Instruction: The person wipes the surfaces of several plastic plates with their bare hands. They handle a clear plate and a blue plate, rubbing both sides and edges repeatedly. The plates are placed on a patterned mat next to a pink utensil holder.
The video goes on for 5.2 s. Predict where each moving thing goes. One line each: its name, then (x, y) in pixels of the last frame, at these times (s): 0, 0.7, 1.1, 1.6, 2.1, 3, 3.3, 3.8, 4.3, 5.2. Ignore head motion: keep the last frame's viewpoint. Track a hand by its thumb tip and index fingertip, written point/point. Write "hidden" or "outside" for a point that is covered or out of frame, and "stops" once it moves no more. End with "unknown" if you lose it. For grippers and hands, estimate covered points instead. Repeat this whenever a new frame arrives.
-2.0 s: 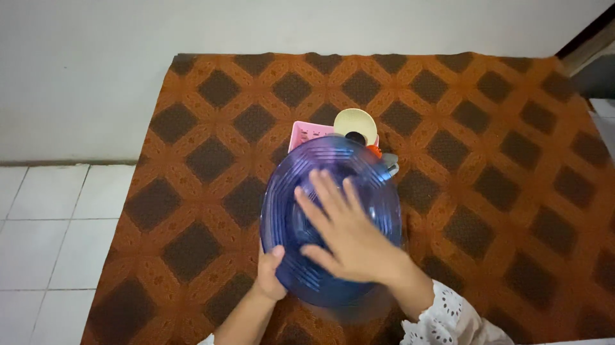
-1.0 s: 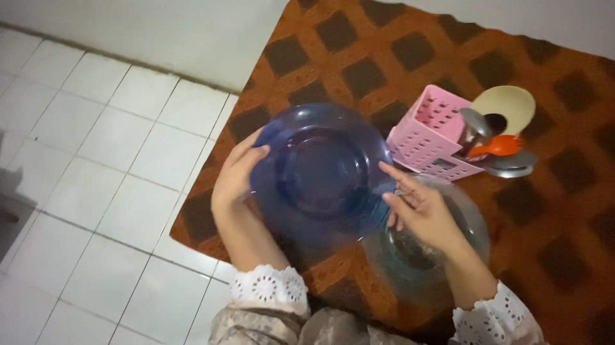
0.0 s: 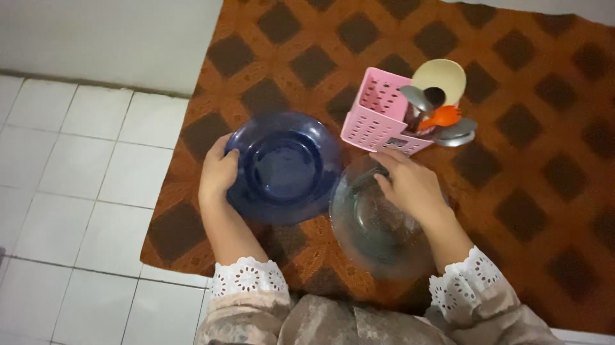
clear ribbed plate: (390, 217) (386, 227) (389, 229) (390, 204) (359, 184) (415, 161) (375, 152) (376, 173) (381, 171) (360, 201)
left hand: (237, 153)/(238, 137) (363, 181)/(375, 168) (367, 199)/(373, 198) (336, 178)/(350, 162) (294, 166)/(309, 148) (334, 163)/(344, 138) (295, 155)/(308, 129) (306, 167)/(319, 145) (310, 174)/(324, 145) (296, 194)/(309, 167)
right hand: (378, 181)/(373, 160) (380, 189)/(382, 164) (382, 190)/(383, 173) (358, 193)/(381, 140) (349, 214)/(346, 167) (353, 176)/(370, 118) (361, 218)/(346, 181) (333, 229)/(316, 190) (344, 196)/(353, 149) (343, 269)/(310, 228)

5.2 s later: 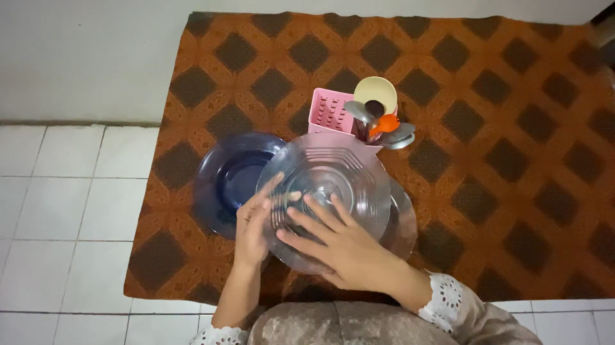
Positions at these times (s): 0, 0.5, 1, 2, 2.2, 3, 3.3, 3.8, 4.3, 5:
clear ribbed plate: (323, 203) (330, 178) (322, 182) (325, 192) (321, 193) (316, 194) (302, 188) (280, 187) (343, 200) (342, 218)
left hand: (269, 203)/(279, 176) (268, 165)/(283, 144) (251, 187)/(288, 184) (257, 190)/(296, 195) (242, 193)/(287, 192) (236, 198)/(282, 195) (226, 198)/(269, 187) (201, 206)/(249, 199) (261, 193)/(297, 166) (297, 202)/(308, 175)
right hand: (321, 270)/(283, 234) (389, 175)/(387, 156) (312, 229)/(308, 192) (289, 242)/(271, 195) (318, 188)/(316, 147) (334, 182)/(336, 144) (293, 240)/(289, 204) (314, 169)/(325, 116) (394, 245)/(383, 232) (313, 244)/(301, 201)

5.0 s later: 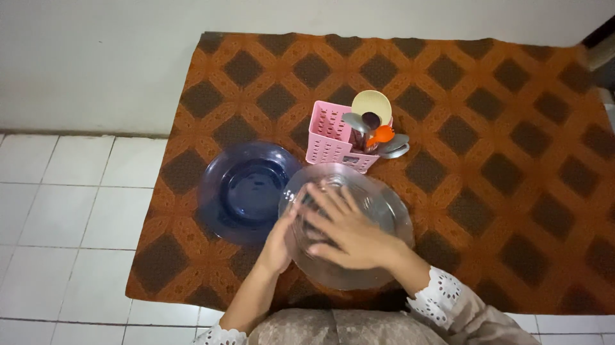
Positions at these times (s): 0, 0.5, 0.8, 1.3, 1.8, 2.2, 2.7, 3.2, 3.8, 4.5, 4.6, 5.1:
blue translucent plate: (255, 194) (255, 194) (255, 194) (255, 194) (255, 194) (255, 194) (255, 194) (250, 196) (252, 227) stops
clear ribbed plate: (338, 226) (322, 214) (328, 215) (325, 217) (271, 204) (260, 200) (254, 198) (253, 199) (250, 227) (250, 222) stops
clear floral embossed plate: (359, 232) (359, 232) (359, 232) (359, 232) (359, 232) (359, 232) (359, 232) (359, 232) (359, 232) (361, 242) (359, 239) (324, 209)
left hand: (295, 210)/(306, 185) (287, 218)/(292, 178) (279, 212)/(296, 182) (275, 211)/(291, 185) (226, 212)/(237, 180) (217, 212)/(219, 191) (223, 209)/(209, 194) (221, 211)/(203, 192) (210, 233)/(193, 210) (331, 241)/(327, 207) (329, 239)/(330, 204) (276, 208)/(281, 177)
right hand: (311, 251)/(299, 209) (312, 222)/(314, 171) (294, 265)/(281, 222) (290, 233)/(287, 180) (322, 219)/(317, 180) (313, 192)/(299, 160) (303, 189)/(293, 160) (298, 191)/(291, 159) (309, 207)/(301, 179) (335, 220)/(330, 209) (329, 215)/(324, 205) (324, 220)/(329, 175)

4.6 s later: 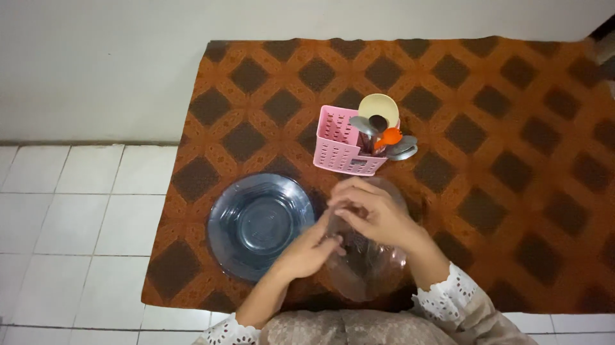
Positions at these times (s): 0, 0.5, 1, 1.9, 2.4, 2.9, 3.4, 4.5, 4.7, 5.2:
clear floral embossed plate: (367, 240) (332, 211) (318, 203) (327, 219) (322, 215) (331, 220) (327, 223) (339, 214) (325, 211) (344, 221)
left hand: (338, 240)/(338, 205) (284, 211)/(289, 179) (264, 209)/(271, 182) (276, 217)/(286, 188) (264, 214)/(281, 184) (281, 214)/(297, 188) (266, 202)/(280, 185) (266, 210)/(314, 224) (251, 209)/(296, 215) (280, 215)/(304, 220)
right hand: (338, 216)/(332, 206) (333, 221)/(336, 177) (324, 271)/(309, 225) (331, 228)/(325, 182) (312, 276)/(289, 243) (302, 257)/(285, 207) (383, 269)/(347, 256) (310, 220)/(307, 167) (348, 195)/(353, 159) (305, 244)/(292, 215)

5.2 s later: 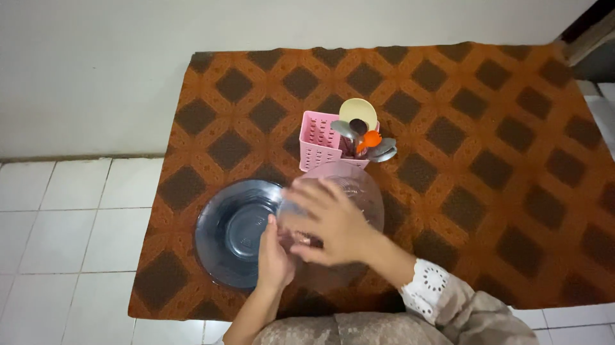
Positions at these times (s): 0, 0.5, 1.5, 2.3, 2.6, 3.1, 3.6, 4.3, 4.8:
clear floral embossed plate: (332, 223) (301, 208) (301, 211) (304, 209) (318, 215) (314, 206) (300, 237) (301, 225) (311, 242)
left hand: (269, 221)/(293, 224) (237, 217)/(272, 219) (238, 223)/(269, 225) (238, 222)/(272, 218) (254, 216)/(289, 224) (236, 210)/(261, 222) (238, 236)/(257, 190) (250, 245)/(252, 191) (262, 255)/(265, 205)
right hand: (294, 248)/(280, 219) (317, 231)/(319, 197) (295, 262)/(292, 228) (302, 254)/(301, 219) (288, 226)/(285, 177) (373, 180)/(358, 180) (342, 315)/(309, 264) (311, 307)/(280, 266) (270, 264)/(252, 221)

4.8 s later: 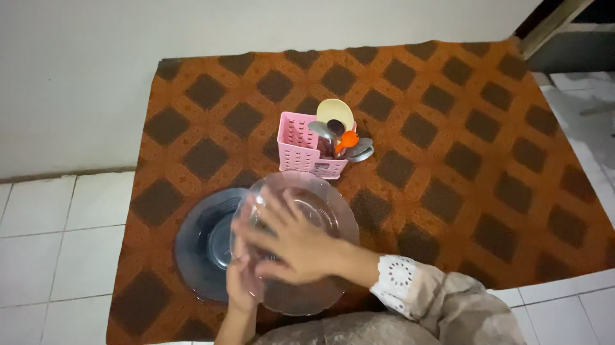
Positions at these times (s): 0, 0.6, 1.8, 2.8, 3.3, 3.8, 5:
blue translucent plate: (230, 245) (230, 245) (270, 242) (293, 239) stops
clear ribbed plate: (231, 244) (231, 244) (270, 240) (293, 238) stops
clear floral embossed plate: (297, 243) (236, 237) (270, 232) (313, 226) (309, 228) (284, 223) (269, 231)
left hand: (248, 260)/(248, 209) (184, 261)/(181, 209) (223, 251)/(218, 235) (260, 229)/(271, 205) (258, 233)/(267, 205) (230, 231)/(243, 202) (211, 234)/(229, 206)
right hand: (256, 269)/(235, 226) (291, 222)/(295, 175) (311, 222)/(304, 188) (276, 233)/(261, 193) (284, 222)/(286, 172) (311, 245)/(301, 200) (312, 292)/(272, 270)

